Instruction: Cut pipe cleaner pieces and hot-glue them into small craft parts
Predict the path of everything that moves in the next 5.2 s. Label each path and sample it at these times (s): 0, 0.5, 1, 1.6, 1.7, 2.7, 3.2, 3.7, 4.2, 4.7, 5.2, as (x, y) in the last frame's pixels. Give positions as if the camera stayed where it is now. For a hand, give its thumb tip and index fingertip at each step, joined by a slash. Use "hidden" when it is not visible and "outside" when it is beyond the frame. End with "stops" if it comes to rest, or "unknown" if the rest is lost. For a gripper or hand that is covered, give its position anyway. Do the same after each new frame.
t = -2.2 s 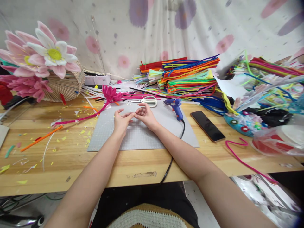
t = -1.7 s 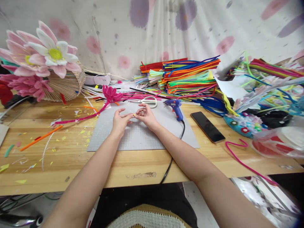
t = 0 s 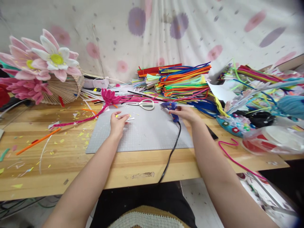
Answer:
blue hot glue gun: (171, 108) (157, 112) (150, 116) (149, 117) (149, 117) (149, 116) (151, 114) (159, 110) (171, 105) (171, 108) (171, 108)
right hand: (169, 112)/(173, 113) (151, 114)/(152, 116) (145, 120)/(146, 121) (145, 122)/(146, 121) (144, 121)/(145, 121) (144, 121)/(145, 121) (146, 118)/(149, 121) (152, 111)/(155, 116) (165, 107)/(169, 109) (148, 121)/(153, 120) (132, 119)/(133, 120)

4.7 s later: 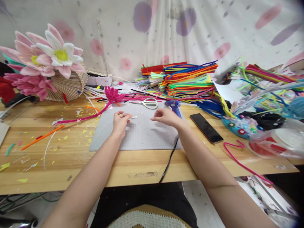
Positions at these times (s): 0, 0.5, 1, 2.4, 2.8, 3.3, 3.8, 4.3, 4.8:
left hand: (133, 114)/(123, 112) (135, 116)/(127, 113) (124, 111)/(120, 109) (135, 111)/(126, 105) (141, 110)/(135, 103) (128, 105)/(124, 101) (116, 111)/(113, 104) (132, 119)/(130, 108) (132, 118)/(132, 109)
right hand: (151, 120)/(156, 119) (135, 117)/(136, 118) (140, 117)/(139, 120) (148, 109)/(149, 111) (152, 105)/(153, 109) (151, 106)/(151, 110) (145, 114)/(143, 110) (139, 117)/(134, 109) (141, 117)/(136, 109)

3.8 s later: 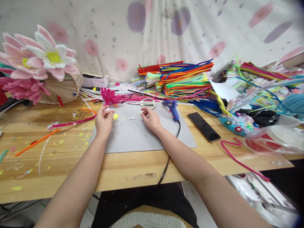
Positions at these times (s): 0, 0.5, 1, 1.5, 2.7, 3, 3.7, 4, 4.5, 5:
blue hot glue gun: (172, 108) (172, 108) (172, 108) (172, 108) (172, 108) (172, 108) (155, 112) (150, 114) stops
left hand: (112, 112)/(109, 106) (129, 120)/(127, 109) (129, 119)/(129, 110) (129, 121)/(130, 111) (130, 118)/(131, 119) stops
right hand: (142, 115)/(141, 110) (136, 118)/(131, 110) (138, 118)/(133, 110) (141, 112)/(141, 104) (150, 118)/(150, 114) (173, 115)/(181, 116) (150, 116)/(153, 119) (146, 118)/(148, 120) (144, 120)/(145, 120) (144, 120)/(144, 119)

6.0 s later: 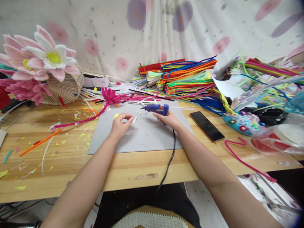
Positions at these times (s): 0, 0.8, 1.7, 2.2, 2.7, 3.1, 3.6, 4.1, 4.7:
blue hot glue gun: (159, 110) (171, 106) stops
small yellow craft piece: hidden hidden hidden (124, 112) (124, 115) (123, 115) (123, 118) (142, 115) (137, 121)
left hand: (133, 118)/(133, 119) (115, 110)/(114, 110) (103, 108)/(103, 109) (112, 109)/(111, 109) (113, 109)/(112, 110) (114, 109)/(113, 110) (114, 109)/(113, 110) (133, 120)/(132, 121) (133, 123)/(133, 124)
right hand: (153, 113)/(157, 116) (168, 113)/(172, 110) (114, 114)/(118, 108) (124, 109)/(127, 106) (122, 112)/(123, 109) (122, 111)/(124, 110) (124, 116)/(123, 109) (144, 115)/(143, 108) (139, 121)/(136, 114)

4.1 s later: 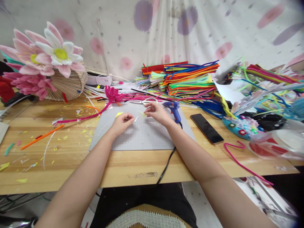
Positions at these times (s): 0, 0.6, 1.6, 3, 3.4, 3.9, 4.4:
small yellow craft piece: (144, 115) (139, 121) (138, 121) (141, 114) stops
left hand: (136, 119)/(134, 120) (135, 122)/(135, 123) (134, 121)/(134, 122) (137, 115)/(136, 114) (136, 114)/(136, 115) (137, 114)/(138, 115) (140, 116)/(139, 115)
right hand: (146, 114)/(145, 107) (140, 120)/(138, 113) (139, 119)/(138, 112) (141, 116)/(144, 109) stops

